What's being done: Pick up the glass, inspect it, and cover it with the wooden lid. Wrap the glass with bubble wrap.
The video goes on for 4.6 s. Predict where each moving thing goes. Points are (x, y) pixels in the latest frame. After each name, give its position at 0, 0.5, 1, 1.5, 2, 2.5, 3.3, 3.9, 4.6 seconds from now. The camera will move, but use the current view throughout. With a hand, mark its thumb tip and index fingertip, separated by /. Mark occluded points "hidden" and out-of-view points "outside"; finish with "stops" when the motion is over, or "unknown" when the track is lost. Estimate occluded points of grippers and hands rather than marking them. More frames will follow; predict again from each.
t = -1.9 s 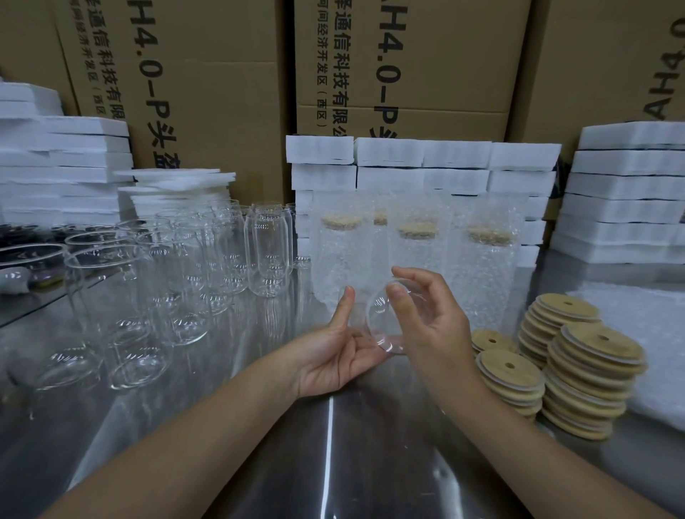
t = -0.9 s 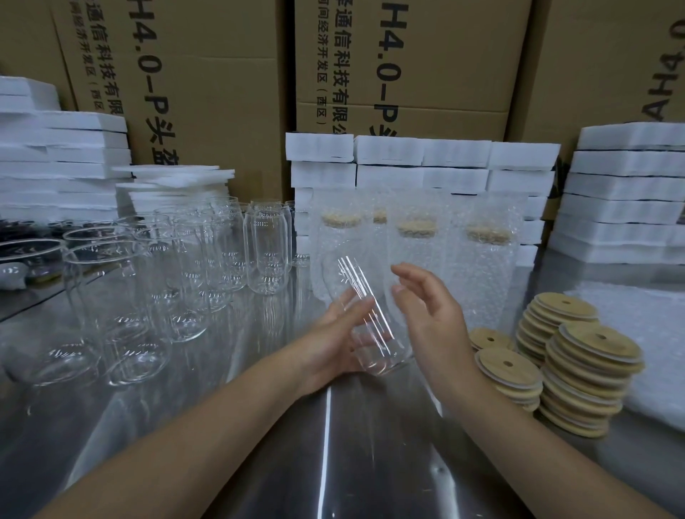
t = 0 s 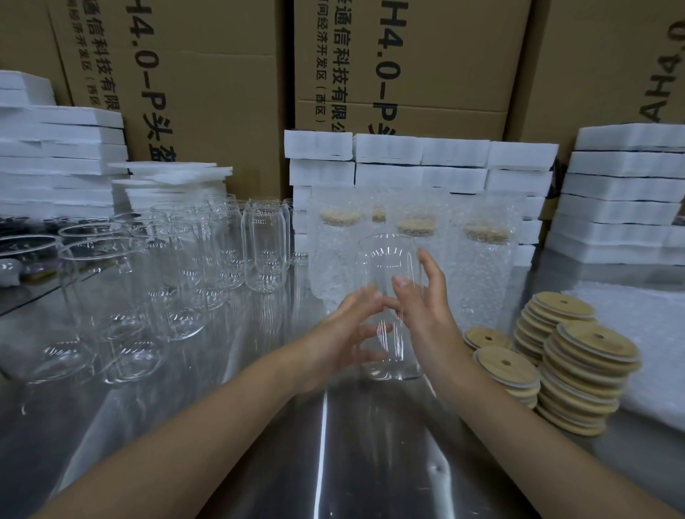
clear glass tumbler: (390, 307) (387, 308) (394, 303) (391, 308) (371, 301) (356, 294) (375, 298) (376, 303) (356, 293)
round wooden lid: (506, 365) (506, 365) (506, 365) (506, 365) (506, 365) (499, 363) (410, 256) (400, 256) (356, 228)
left hand: (389, 299)/(391, 289) (409, 317)/(373, 279) (389, 287)/(390, 291) (402, 297)/(409, 297) (378, 309)/(370, 280) (375, 319)/(338, 264) (388, 340)/(358, 272) (403, 346)/(369, 270) (392, 313)/(347, 264)
right hand: (396, 279)/(412, 240) (394, 285)/(418, 246) (391, 281)/(417, 246) (387, 288)/(421, 246) (419, 309)/(442, 289) (462, 381)/(460, 328) (397, 277)/(418, 262) (402, 263)/(386, 237) (551, 210)/(543, 198)

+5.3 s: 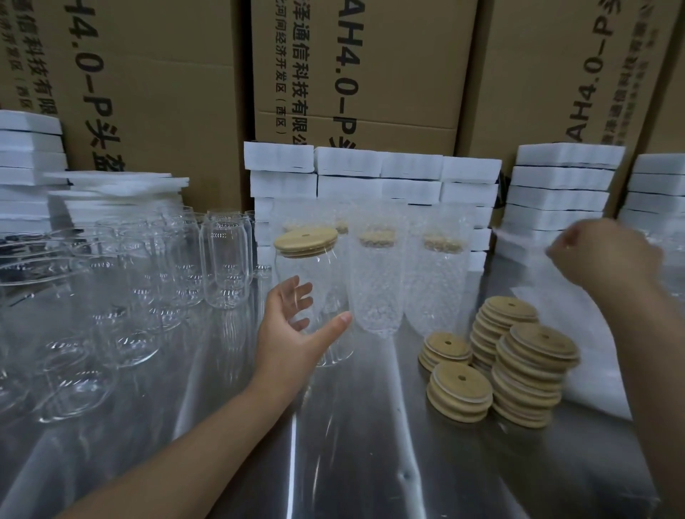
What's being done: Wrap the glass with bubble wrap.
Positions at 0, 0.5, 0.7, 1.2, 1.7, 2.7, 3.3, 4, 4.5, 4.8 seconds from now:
clear glass tumbler: (315, 302) (283, 285) (281, 284) (296, 284) (312, 295) (353, 305) (372, 290) (378, 288) (374, 286) (351, 292)
round wooden lid: (306, 239) (264, 223) (263, 221) (278, 221) (296, 229) (371, 261) (400, 242) (405, 240) (411, 229) (362, 234)
bubble wrap pouch: (562, 300) (374, 362) (357, 347) (364, 347) (367, 338) (355, 331) (356, 324) (361, 329) (361, 342) (360, 349)
left hand: (348, 319)/(303, 274) (320, 293)/(268, 260) (318, 292)/(269, 261) (334, 296)/(286, 262) (339, 309)/(301, 271) (372, 352)/(331, 270) (316, 317)/(322, 319) (307, 305)/(312, 284) (386, 359)/(322, 266) (377, 345)/(323, 269)
right hand: (563, 244)/(565, 252) (349, 324)/(352, 332) (325, 345)/(342, 342) (330, 372)/(343, 383) (348, 331)/(344, 345) (329, 317)/(360, 284) (351, 288)/(389, 267) (355, 284)/(393, 268) (361, 269)/(388, 258) (331, 297)/(356, 263)

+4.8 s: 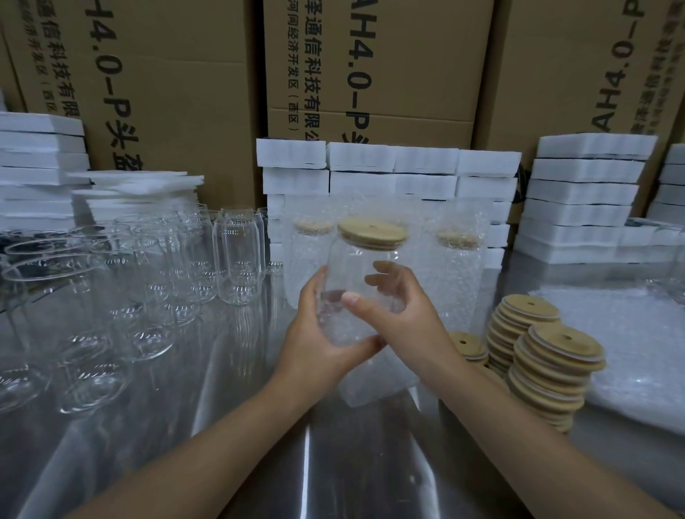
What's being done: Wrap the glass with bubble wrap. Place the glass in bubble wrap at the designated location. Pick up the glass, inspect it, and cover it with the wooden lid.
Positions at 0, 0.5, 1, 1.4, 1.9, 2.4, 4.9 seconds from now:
clear glass tumbler: (362, 289) (331, 296) (378, 273) (366, 292) (358, 294) (557, 159) (496, 275)
round wooden lid: (372, 230) (311, 242) (386, 200) (377, 242) (368, 258) (573, 94) (499, 236)
bubble wrap pouch: (369, 348) (339, 318) (378, 287) (368, 285) (361, 294) (556, 151) (500, 268)
clear glass tumbler: (239, 257) (239, 257) (239, 257) (239, 257) (239, 257) (239, 257) (223, 262)
left hand: (388, 343)/(333, 265) (353, 289)/(284, 241) (395, 362)/(338, 268) (390, 349)/(349, 280) (394, 348)/(347, 265) (384, 340)/(362, 275) unknown
right hand: (340, 294)/(367, 260) (319, 366)/(346, 289) (351, 311)/(382, 268) (339, 321)/(372, 269) (319, 312)/(366, 223) (527, 131)/(601, 86) (239, 255)/(238, 251)

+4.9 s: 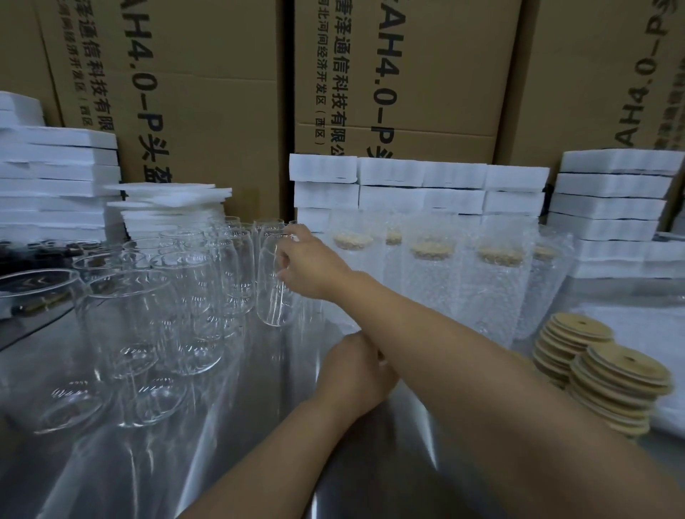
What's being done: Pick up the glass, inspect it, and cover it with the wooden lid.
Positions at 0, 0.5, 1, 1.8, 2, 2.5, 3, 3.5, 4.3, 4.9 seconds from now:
clear glass tumbler: (278, 278) (380, 293) (372, 327) (420, 333) (422, 337) (410, 331) (403, 326) (422, 335) (391, 314) (426, 334)
right hand: (285, 269)/(284, 265) (376, 316)/(387, 312) (359, 361)/(374, 307) (381, 348)/(413, 299) (390, 338)/(419, 306) (434, 302)/(410, 291) (398, 334)/(402, 286) (379, 344)/(415, 300) (409, 321)/(410, 296) (389, 343)/(415, 281)

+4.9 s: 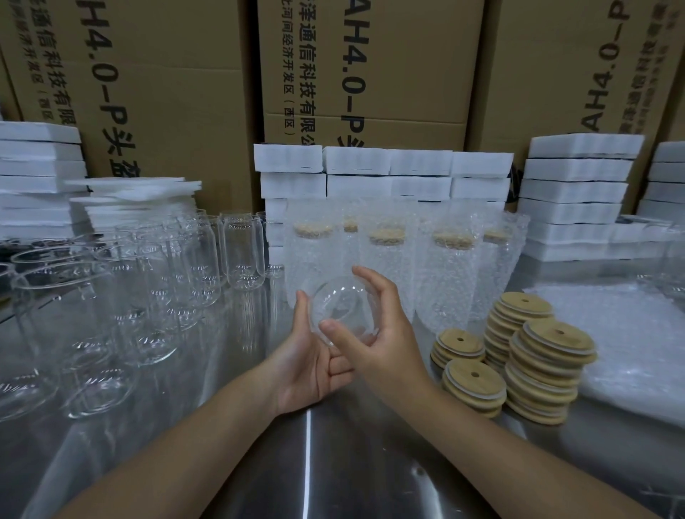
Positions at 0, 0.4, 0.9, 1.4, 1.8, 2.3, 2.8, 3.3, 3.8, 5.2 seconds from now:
clear glass tumbler: (342, 312) (363, 314) (360, 314) (340, 298) (352, 296) (369, 304) (369, 306) (370, 305) (380, 309) (336, 311)
round wooden lid: (460, 340) (460, 340) (460, 340) (460, 340) (460, 340) (460, 340) (460, 340) (460, 340) (460, 340) (427, 309)
left hand: (305, 287)/(374, 318) (319, 290)/(374, 334) (321, 295)/(375, 336) (312, 290)/(342, 286) (369, 323)/(337, 281) (365, 324)/(351, 280) (384, 315)/(347, 274) (343, 292)/(354, 275) (351, 296)/(358, 289) (362, 332)/(319, 284)
right hand: (321, 324)/(352, 264) (345, 306)/(365, 275) (385, 282)/(367, 273) (359, 291)/(352, 271) (358, 289)/(374, 253) (372, 277)/(373, 263) (366, 284)/(399, 243) (363, 276)/(386, 255) (364, 286)/(410, 256) (404, 303)/(424, 274)

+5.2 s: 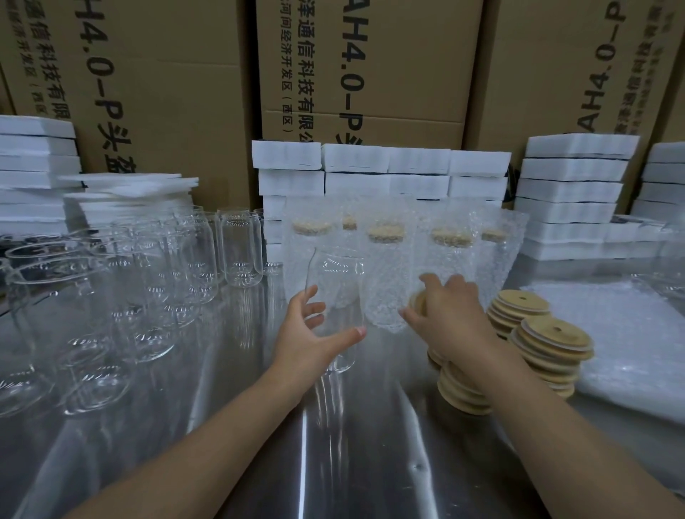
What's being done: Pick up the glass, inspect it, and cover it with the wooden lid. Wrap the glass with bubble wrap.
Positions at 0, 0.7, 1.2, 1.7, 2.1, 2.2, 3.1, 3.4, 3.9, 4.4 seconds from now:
clear glass tumbler: (335, 308) (368, 314) (365, 316) (361, 314) (361, 315) (361, 316) (360, 320) (360, 320) (327, 291) (317, 284)
round wooden lid: (426, 306) (398, 259) (389, 266) (385, 265) (384, 271) (384, 272) (372, 262) (369, 260) (328, 228) (309, 222)
bubble wrap pouch: (610, 325) (610, 325) (610, 325) (610, 325) (610, 325) (610, 325) (624, 329) (596, 321) (471, 306) (384, 342)
left hand: (362, 329)/(318, 281) (385, 362)/(348, 287) (384, 362)/(348, 285) (383, 359)/(352, 286) (387, 360)/(353, 287) (387, 360)/(353, 287) (383, 350)/(345, 288) (381, 349)/(345, 287) (366, 320)/(318, 266) (353, 307)/(304, 259)
right hand: (403, 301)/(423, 271) (388, 268)/(404, 262) (381, 270)/(373, 243) (377, 270)/(375, 239) (374, 276)/(370, 248) (374, 276)/(370, 248) (568, 326)/(594, 314) (596, 287)/(608, 286) (440, 239)/(446, 258) (347, 353)/(362, 353)

